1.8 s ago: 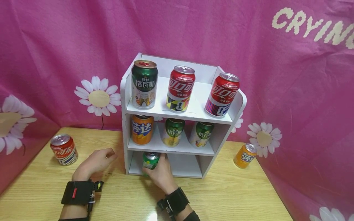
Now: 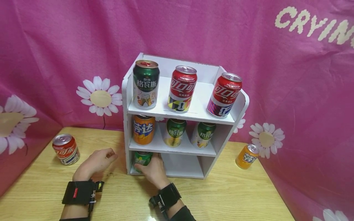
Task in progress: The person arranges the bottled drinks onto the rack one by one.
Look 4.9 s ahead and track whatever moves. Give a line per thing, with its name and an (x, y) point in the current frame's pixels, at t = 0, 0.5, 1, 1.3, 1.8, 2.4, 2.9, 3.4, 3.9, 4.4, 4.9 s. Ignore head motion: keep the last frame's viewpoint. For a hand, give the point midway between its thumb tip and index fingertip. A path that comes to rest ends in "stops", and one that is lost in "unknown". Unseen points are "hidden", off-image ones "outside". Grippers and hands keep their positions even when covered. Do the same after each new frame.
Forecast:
left hand: (122, 155) (122, 155) (123, 154) (123, 154) (123, 154) (123, 155) (123, 155) (122, 155) (122, 155) (119, 148) (83, 132)
right hand: (147, 153) (147, 153) (147, 152) (147, 152) (147, 153) (148, 152) (149, 153) (149, 155) (147, 155) (146, 154) (163, 165)

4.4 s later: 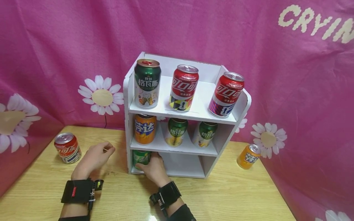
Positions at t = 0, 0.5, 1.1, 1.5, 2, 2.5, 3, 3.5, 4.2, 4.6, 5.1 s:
small red Coca-Cola can: (68, 149) (68, 149) (68, 148) (68, 148) (68, 148) (73, 149) (80, 141) (88, 139) (111, 146) (135, 156) (158, 168)
left hand: (120, 147) (85, 131) (73, 136) (73, 137) (75, 137) (79, 139) (86, 131) (98, 128) (123, 136) (147, 146) (168, 161)
right hand: (147, 154) (164, 164) (191, 175) (190, 174) (191, 175) (192, 175) (192, 175) (192, 175) (194, 174) stops

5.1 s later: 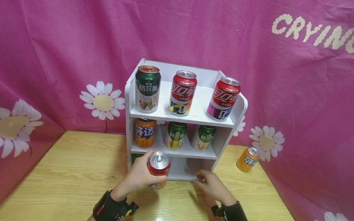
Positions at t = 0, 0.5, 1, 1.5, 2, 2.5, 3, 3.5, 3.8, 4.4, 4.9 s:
small red Coca-Cola can: (158, 171) (170, 179) (171, 175) (170, 170) (169, 167) stops
left hand: (168, 163) (178, 174) (178, 168) (178, 165) (177, 162) (175, 162) (175, 161) stops

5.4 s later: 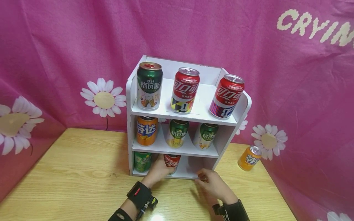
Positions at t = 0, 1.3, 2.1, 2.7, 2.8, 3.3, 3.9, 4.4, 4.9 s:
left hand: (175, 157) (174, 158) (174, 158) (174, 157) (174, 157) (174, 157) (173, 156) (173, 157) (167, 174)
right hand: (197, 175) (197, 175) (197, 175) (197, 175) (197, 176) (198, 175) (200, 174) (203, 175) (229, 170)

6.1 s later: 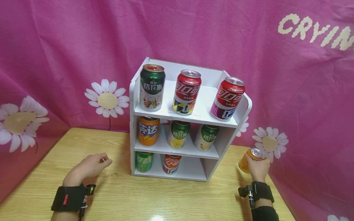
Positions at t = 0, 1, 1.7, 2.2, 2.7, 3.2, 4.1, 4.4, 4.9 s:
small orange Fanta can: (250, 161) (250, 161) (245, 164) (243, 168) (241, 173) (228, 177) (201, 176) (199, 173) (196, 170)
right hand: (255, 153) (252, 153) (245, 156) (242, 161) (238, 167) (225, 171) (199, 172) (197, 169) (196, 162)

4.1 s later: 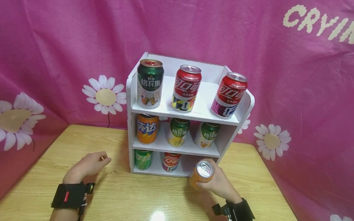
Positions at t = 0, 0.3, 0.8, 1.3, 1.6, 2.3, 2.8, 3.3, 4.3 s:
small orange Fanta can: (201, 175) (199, 172) (196, 168) (195, 168) stops
right hand: (199, 170) (197, 167) (196, 160) (196, 158) stops

